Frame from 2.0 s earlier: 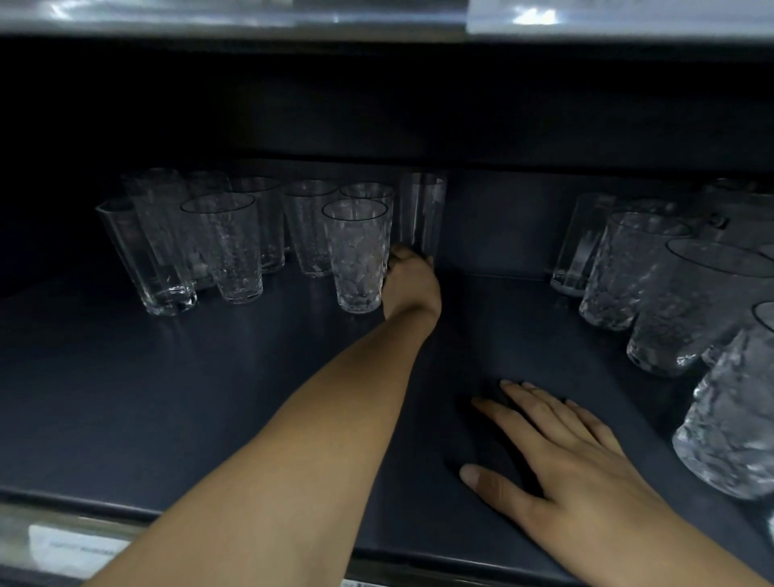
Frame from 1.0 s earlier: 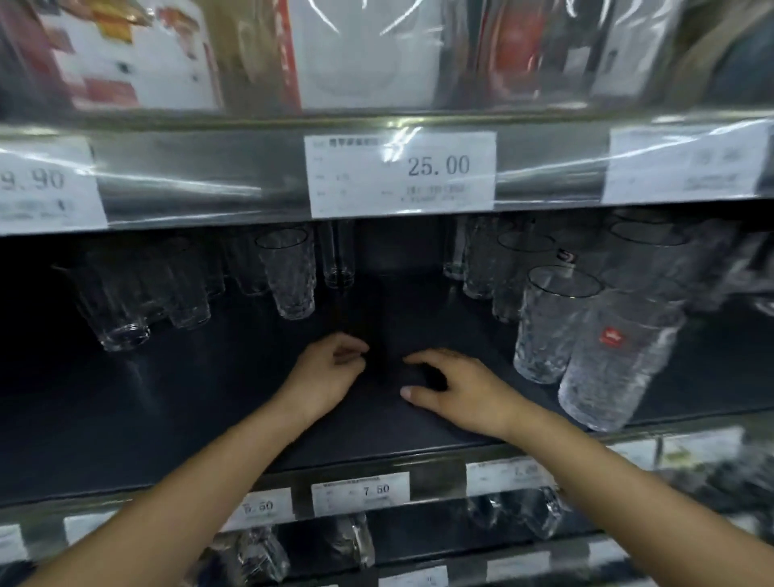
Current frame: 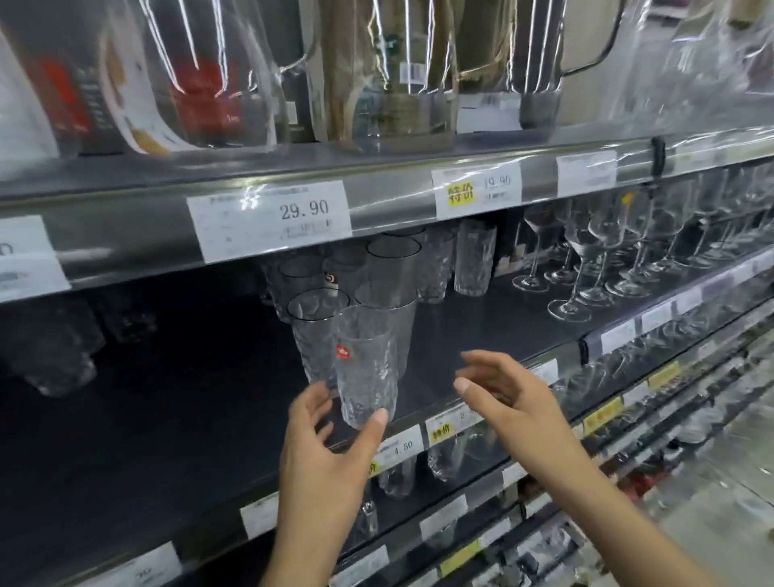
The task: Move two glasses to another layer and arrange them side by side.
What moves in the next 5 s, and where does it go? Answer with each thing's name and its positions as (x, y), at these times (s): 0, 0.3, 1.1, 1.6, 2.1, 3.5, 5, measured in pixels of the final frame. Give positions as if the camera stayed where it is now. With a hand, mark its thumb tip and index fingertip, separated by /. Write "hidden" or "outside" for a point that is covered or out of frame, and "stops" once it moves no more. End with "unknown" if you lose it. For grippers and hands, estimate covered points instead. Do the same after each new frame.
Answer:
textured glass with red sticker: (366, 367) (367, 368) (363, 361) (348, 366) outside outside outside
gold-rimmed hammered glass: (389, 317) (389, 317) (404, 326) (424, 326) (298, 454) outside outside
left hand: (386, 413)/(332, 378) (417, 378)/(336, 358) (410, 371)/(348, 361) (405, 383)/(340, 361) outside outside outside
right hand: (456, 383)/(457, 356) (407, 355)/(417, 314) (387, 353)/(394, 316) (400, 365)/(415, 313) (286, 518)/(270, 416) outside outside

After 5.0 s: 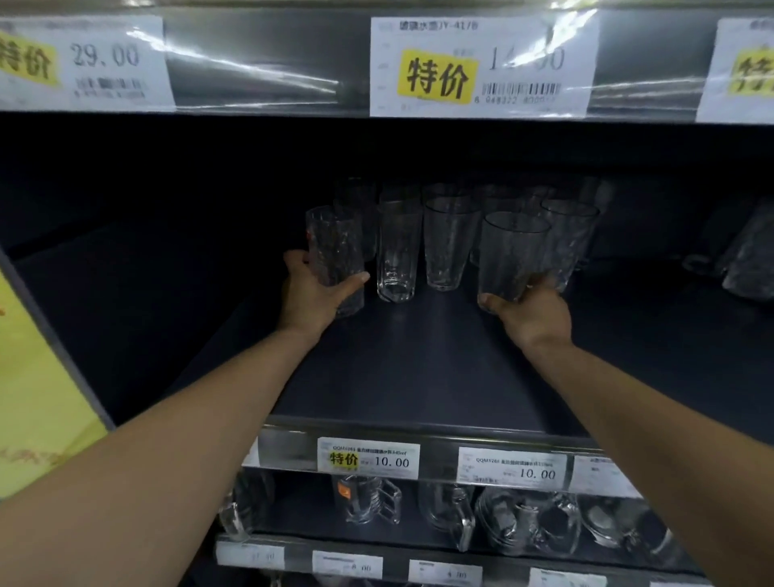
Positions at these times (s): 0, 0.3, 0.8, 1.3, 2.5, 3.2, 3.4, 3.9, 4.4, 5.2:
textured glass with red sticker: (337, 258) (343, 247) (346, 239) (351, 234) stops
gold-rimmed hammered glass: (510, 259) (506, 251) stops
left hand: (366, 275)/(319, 253) (368, 262)/(330, 245) (368, 250)/(334, 237) (373, 246)/(338, 229) (374, 245)/(345, 234) (371, 244)/(341, 238) (373, 250)/(343, 245) (358, 292)/(364, 288) (760, 403)/outside outside
right hand: (481, 295)/(518, 285) (478, 286)/(511, 291) (483, 277)/(509, 290) (483, 274)/(514, 283) (490, 276)/(516, 276) (494, 277)/(516, 278) (495, 277)/(516, 278) (514, 303)/(522, 297) outside outside

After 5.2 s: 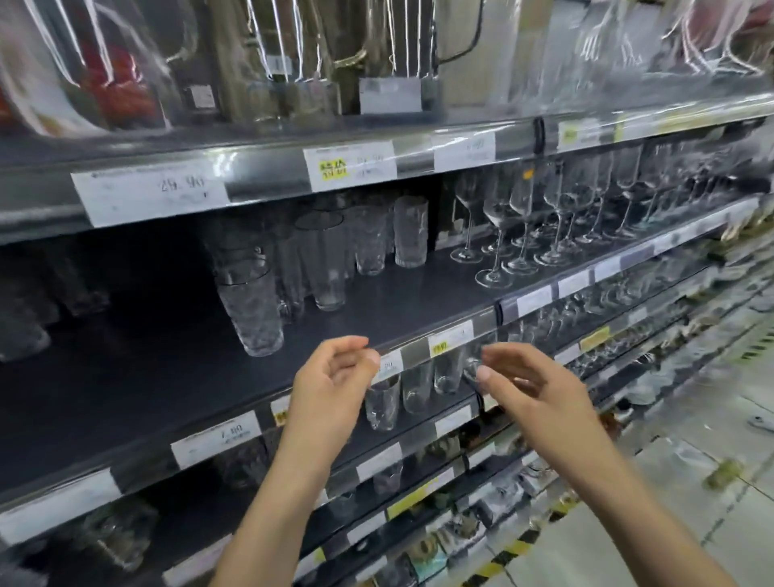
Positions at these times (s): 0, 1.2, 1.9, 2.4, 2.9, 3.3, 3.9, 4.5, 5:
gold-rimmed diamond-pattern glass: (369, 238) (377, 235) (392, 239) (414, 268) (327, 397) outside outside outside outside
clear bark-textured glass: (410, 231) (414, 232) (425, 237) (459, 255) (391, 333) (157, 463) outside outside outside
left hand: (376, 350)/(373, 338) (394, 254)/(369, 251) (411, 257)/(385, 262) (438, 277)/(394, 271) (348, 389)/(289, 374) outside outside outside outside
right hand: (475, 371)/(476, 351) (407, 250)/(416, 236) (415, 255)/(426, 241) (447, 277)/(445, 239) (396, 381)/(360, 317) (125, 550)/(115, 441) outside outside outside

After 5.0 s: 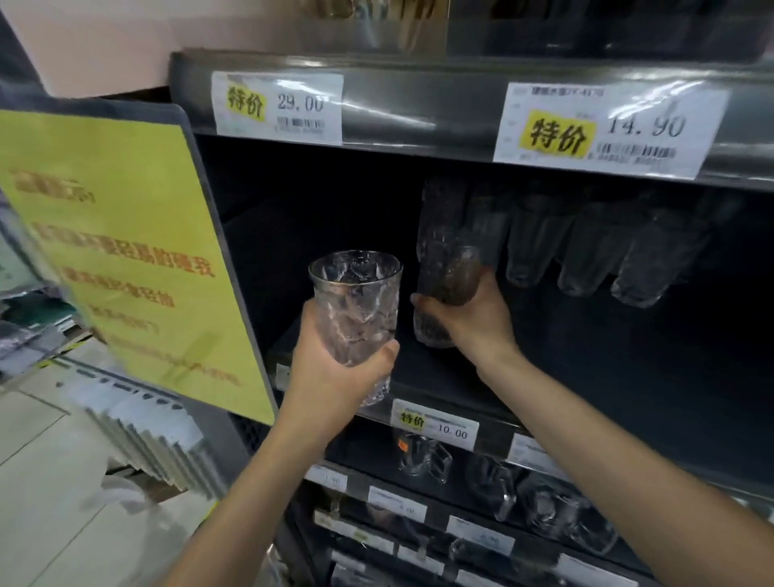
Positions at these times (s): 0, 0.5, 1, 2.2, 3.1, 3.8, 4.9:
gold-rimmed diamond-pattern glass: (358, 321) (341, 296) (342, 295) (344, 298) (347, 300) (352, 298) (727, 357)
clear bark-textured glass: (446, 287) (439, 262) (435, 254) (435, 246) stops
left hand: (399, 342)/(360, 295) (381, 313)/(352, 272) (379, 313)/(351, 274) (381, 318)/(351, 279) (384, 320)/(354, 281) (391, 314)/(360, 277) (736, 382)/(688, 329)
right hand: (412, 293)/(454, 263) (404, 273)/(457, 256) (405, 275)/(453, 264) (417, 269)/(452, 267) (422, 269)/(453, 268) (430, 279)/(449, 276) outside/(772, 379)

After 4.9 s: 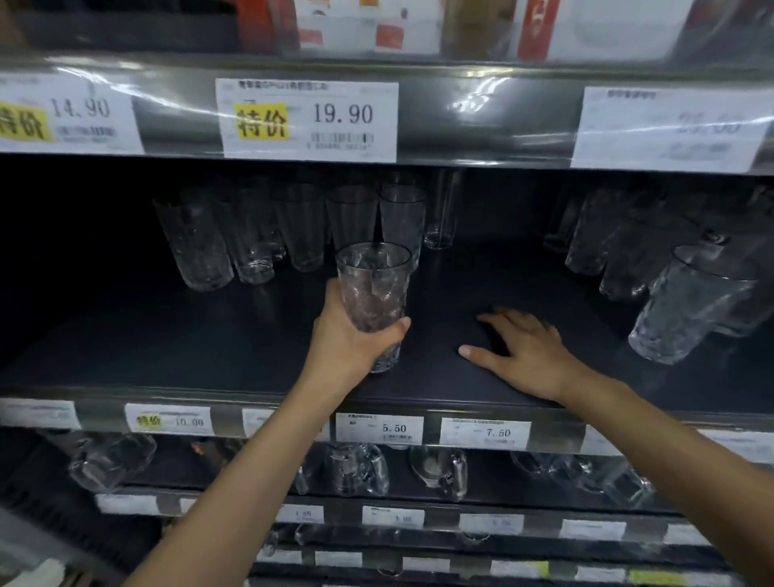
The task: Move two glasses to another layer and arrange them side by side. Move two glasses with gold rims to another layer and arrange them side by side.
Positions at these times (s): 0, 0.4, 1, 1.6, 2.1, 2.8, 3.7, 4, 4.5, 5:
gold-rimmed diamond-pattern glass: (375, 303) (379, 302) (405, 266) (404, 256) stops
left hand: (407, 322)/(369, 285) (409, 328)/(369, 291) (432, 291)/(389, 262) (429, 279)/(385, 253) (428, 275)/(379, 246) (425, 271)/(385, 256) (415, 295)/(391, 282) (437, 318)/(437, 313) (716, 345)/(658, 302) (771, 323)/(666, 299)
right hand: (463, 347)/(476, 315) (462, 346)/(472, 313) (461, 345)/(472, 312) (460, 343)/(471, 311) (460, 344)/(471, 311) (461, 344)/(470, 311) (465, 344)/(474, 318) (545, 338)/(539, 333) outside outside

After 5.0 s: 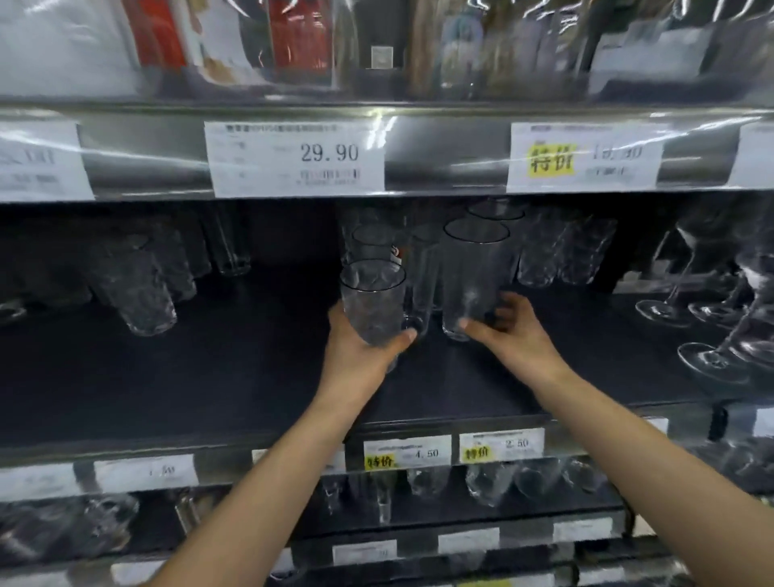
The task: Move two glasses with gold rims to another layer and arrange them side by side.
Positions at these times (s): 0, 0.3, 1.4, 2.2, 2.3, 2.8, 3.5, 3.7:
gold-rimmed diamond-pattern glass: (374, 309) (372, 311) (43, 391) outside outside outside outside outside
tall gold-rimmed hammered glass: (472, 278) (472, 277) (241, 368) outside outside outside outside outside
left hand: (422, 329)/(374, 312) (414, 328)/(372, 308) (85, 415)/(43, 360) outside outside outside outside outside
right hand: (460, 317)/(496, 291) (446, 306)/(480, 282) (202, 432)/(238, 350) outside outside outside outside outside

